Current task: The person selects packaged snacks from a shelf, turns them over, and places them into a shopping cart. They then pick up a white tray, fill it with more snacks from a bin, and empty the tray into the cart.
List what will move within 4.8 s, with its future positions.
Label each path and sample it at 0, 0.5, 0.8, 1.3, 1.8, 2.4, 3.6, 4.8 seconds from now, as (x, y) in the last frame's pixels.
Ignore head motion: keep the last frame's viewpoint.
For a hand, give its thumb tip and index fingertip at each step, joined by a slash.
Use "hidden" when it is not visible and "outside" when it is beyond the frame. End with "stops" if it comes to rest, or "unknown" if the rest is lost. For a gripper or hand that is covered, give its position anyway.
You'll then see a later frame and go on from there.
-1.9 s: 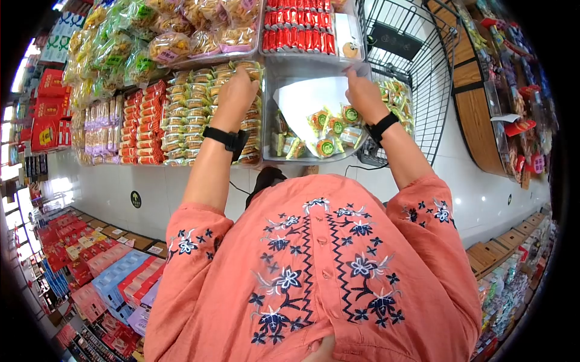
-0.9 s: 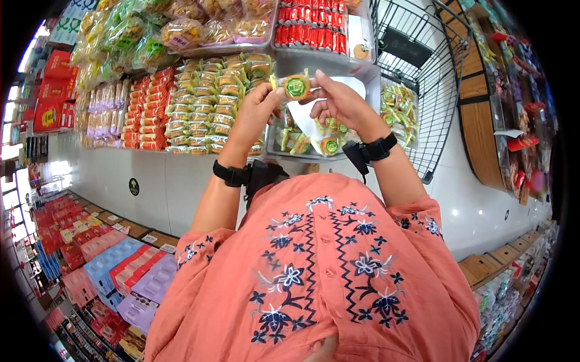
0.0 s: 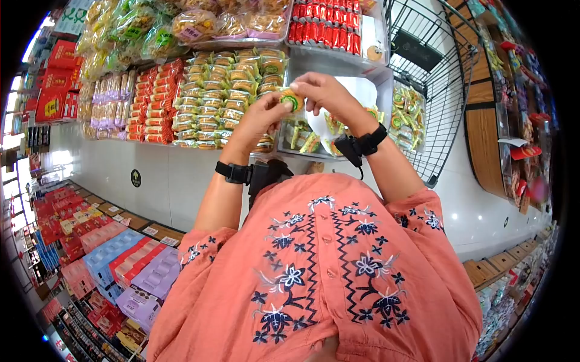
wrapped round cake with green label: (289, 100) (273, 75) (269, 69) stops
wrapped round cake with green label: hidden hidden hidden hidden hidden hidden (361, 90) (282, 98)
left hand: (289, 104)/(289, 104) (276, 84)/(275, 84) (272, 81)/(269, 81) (277, 71)/(278, 75) (275, 72)/(266, 66) (281, 76)/(266, 67) (325, 107)/(318, 92) (278, 99)/(277, 96)
right hand: (294, 87)/(295, 92) (288, 78)/(290, 74) (281, 70)/(283, 65) (279, 67)/(282, 64) (280, 67)/(282, 62) (330, 81)/(329, 78) (369, 77)/(355, 81) (288, 97)/(294, 90)

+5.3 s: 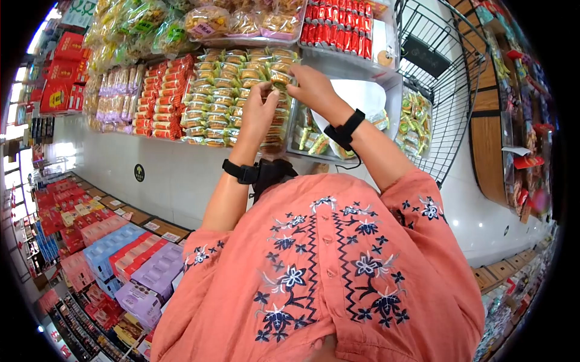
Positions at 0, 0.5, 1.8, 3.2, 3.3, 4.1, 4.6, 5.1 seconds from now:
wrapped round cake with green label: hidden hidden (346, 120) (333, 95) (333, 91) (311, 102) (283, 96) (284, 83)
left hand: (277, 91)/(269, 83) (283, 86)/(271, 72) (299, 116)/(290, 101) (310, 114)/(303, 100) (313, 110)/(304, 95) (293, 96)/(296, 95) (284, 102)/(276, 97) (279, 91)/(284, 79)
right hand: (290, 86)/(293, 75) (286, 82)/(286, 72) (340, 124)/(348, 113) (331, 103)/(336, 101) (338, 95)/(333, 100) (322, 95)/(318, 105) (300, 108)/(298, 104) (304, 100)/(303, 93)

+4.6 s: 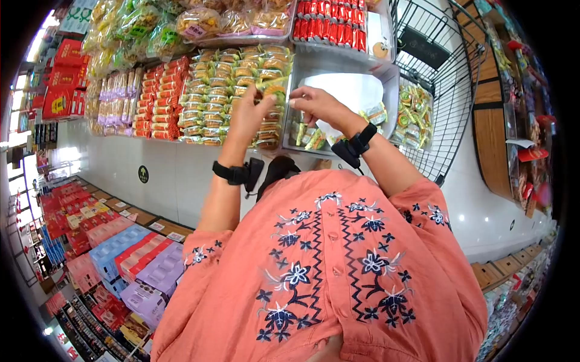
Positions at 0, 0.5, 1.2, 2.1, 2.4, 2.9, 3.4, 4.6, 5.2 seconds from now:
wrapped round cake with green label: (274, 92) (275, 79) (275, 81) (279, 84) (273, 85) (274, 85) (268, 85) stops
wrapped round cake with green label: (356, 123) (356, 123) (356, 123) (356, 123) (356, 123) (356, 123) (354, 121) (338, 92) (298, 96)
left hand: (276, 98)/(268, 94) (271, 87)/(275, 75) (268, 86)/(272, 78) (271, 88)/(277, 76) (264, 89)/(266, 70) (268, 90)/(269, 73) (264, 100)/(256, 82) (299, 105)/(299, 98) (290, 103)/(290, 95)
right hand: (293, 103)/(291, 99) (297, 95)/(296, 88) (284, 97)/(285, 94) (285, 90)/(287, 89) (286, 85)/(288, 85) (332, 94)/(332, 94) (354, 121)/(358, 108) (348, 91)/(347, 95) (311, 90)/(309, 95)

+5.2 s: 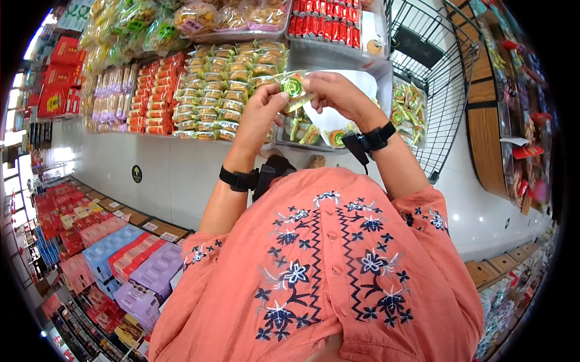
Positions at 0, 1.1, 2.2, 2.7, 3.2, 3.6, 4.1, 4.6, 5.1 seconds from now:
wrapped round cake with green label: (293, 88) (274, 95) (260, 86) (263, 85) (260, 93) stops
wrapped round cake with green label: (310, 135) (310, 135) (310, 135) (310, 135) (310, 135) (307, 133) (300, 115) (286, 106) (262, 103)
left hand: (285, 94)/(285, 88) (270, 106)/(276, 105) (259, 88)/(264, 90) (264, 89)/(259, 85) (261, 95)/(254, 93) (261, 102)/(257, 98) (259, 105)/(260, 102) (278, 111)/(281, 106) (259, 111)/(262, 109)
right hand: (305, 82)/(304, 87) (270, 107)/(276, 94) (267, 89)/(266, 76) (278, 91)/(276, 77) (321, 106)/(319, 99) (315, 135)/(309, 126) (307, 109)/(308, 109) (297, 96)/(295, 97) (276, 109)/(275, 105)

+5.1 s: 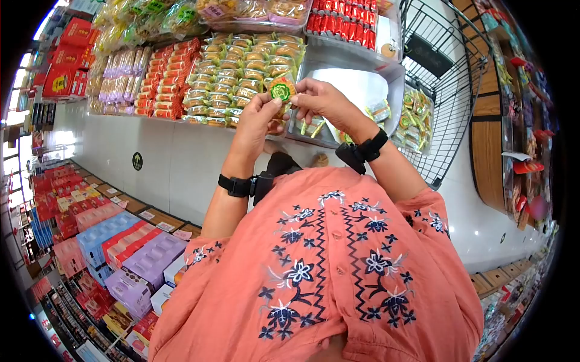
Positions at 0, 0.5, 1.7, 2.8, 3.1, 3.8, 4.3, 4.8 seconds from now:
wrapped round cake with green label: (281, 91) (272, 103) (279, 87) (276, 94) (280, 94) (276, 91) stops
wrapped round cake with green label: (379, 110) (379, 110) (379, 110) (372, 110) (362, 98) (335, 78) (321, 81) (302, 84)
left hand: (277, 99)/(279, 98) (273, 112)/(275, 116) (278, 92)/(268, 80) (280, 101)/(263, 86) (279, 100)/(264, 85) (273, 98)/(263, 83) (271, 97)/(271, 85) (267, 90)/(271, 81)
right hand: (294, 98)/(291, 95) (282, 108)/(284, 104) (293, 93)/(298, 86) (370, 107)/(376, 96) (361, 98)/(355, 94) (349, 79)/(334, 71) (336, 85)/(326, 76) (317, 90)/(313, 82)

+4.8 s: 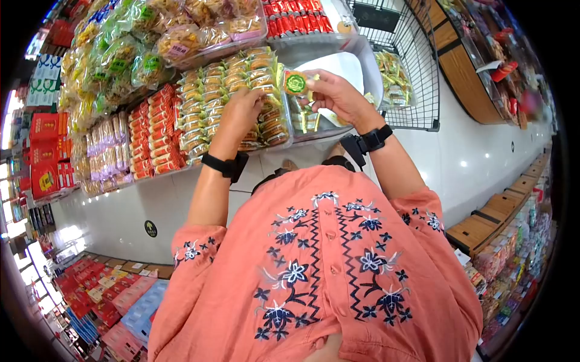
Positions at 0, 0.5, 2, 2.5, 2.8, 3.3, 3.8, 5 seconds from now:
wrapped round cake with green label: (295, 83) (276, 111) (267, 109) (267, 109) (267, 109) hidden hidden hidden
wrapped round cake with green label: (304, 121) (304, 121) (304, 121) (303, 119) (304, 111) (301, 91) (277, 96) (271, 113)
left hand: (261, 104)/(261, 94) (259, 99)/(259, 89) (257, 113)/(251, 104) (257, 117)/(251, 111) (253, 119)/(248, 114) (289, 104)/(287, 78) (277, 106)/(284, 102) (242, 115)/(238, 109)
right hand: (309, 83)/(301, 79) (288, 112)/(286, 103) (326, 97)/(325, 95) (302, 115)/(308, 113) (307, 110)/(311, 108) (320, 80)/(316, 85) (298, 86)/(292, 89) (287, 116)/(286, 106)

